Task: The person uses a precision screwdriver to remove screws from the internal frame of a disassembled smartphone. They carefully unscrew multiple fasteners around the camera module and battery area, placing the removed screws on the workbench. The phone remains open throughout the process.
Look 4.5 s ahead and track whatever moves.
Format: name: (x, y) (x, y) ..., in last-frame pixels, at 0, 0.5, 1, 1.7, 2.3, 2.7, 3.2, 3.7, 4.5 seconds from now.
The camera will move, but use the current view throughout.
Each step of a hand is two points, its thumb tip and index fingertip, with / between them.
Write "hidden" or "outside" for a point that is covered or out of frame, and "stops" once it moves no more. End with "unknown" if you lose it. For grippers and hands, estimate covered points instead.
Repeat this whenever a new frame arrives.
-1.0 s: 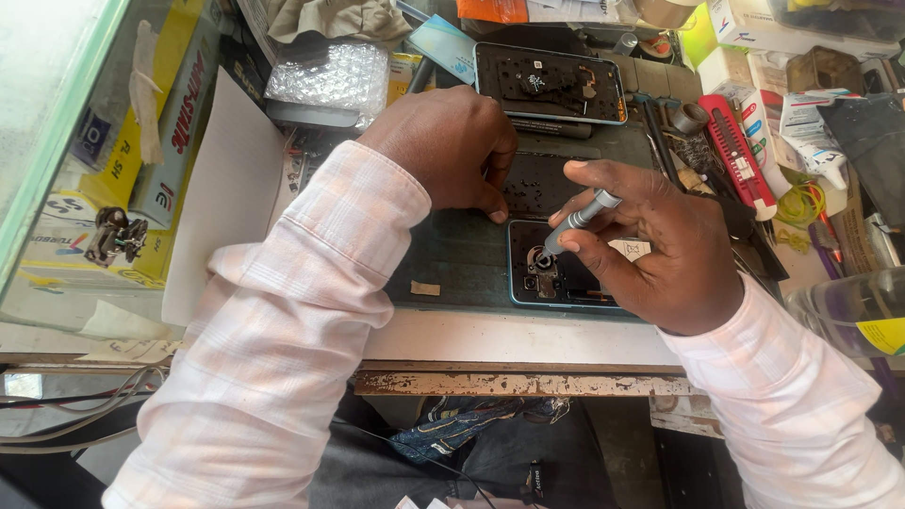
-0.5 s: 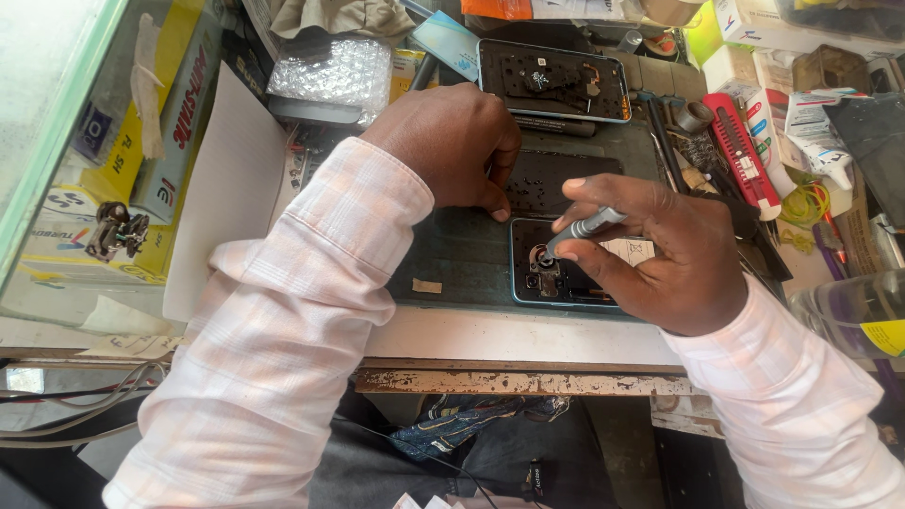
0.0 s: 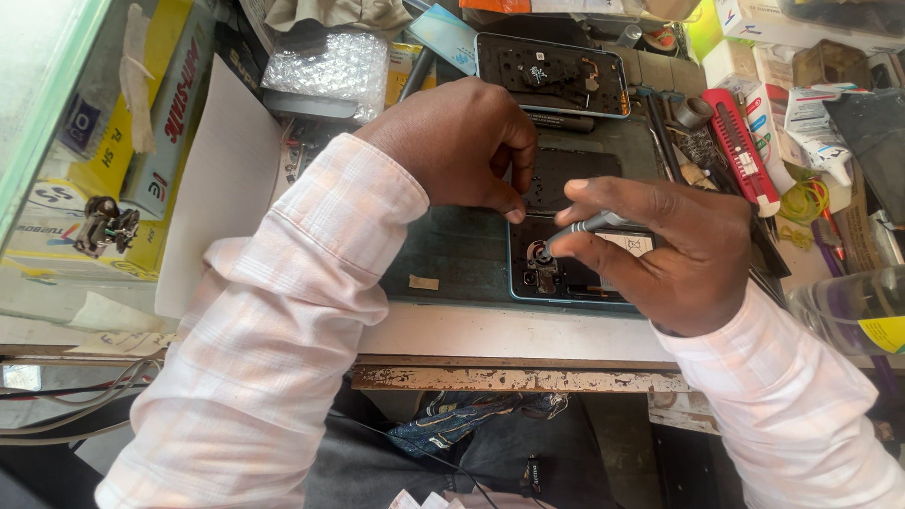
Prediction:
silver precision screwdriver: (580, 229) (582, 221) (576, 227) (586, 219) (581, 219) (583, 214) (636, 169) (714, 128) (691, 170)
left hand: (516, 219)/(514, 189) (516, 210)/(513, 188) (519, 190)/(508, 169) (512, 187)/(503, 170) (506, 177)/(499, 166) (506, 177)/(499, 166) (532, 224)/(541, 200) (515, 182)/(516, 173) (508, 168)/(517, 159)
right hand: (563, 245)/(582, 184) (551, 241)/(567, 167) (603, 219)/(577, 157) (591, 233)/(584, 154) (587, 224)/(575, 161) (572, 236)/(582, 142) (625, 186)/(682, 89) (683, 149)/(726, 61) (670, 190)/(677, 118)

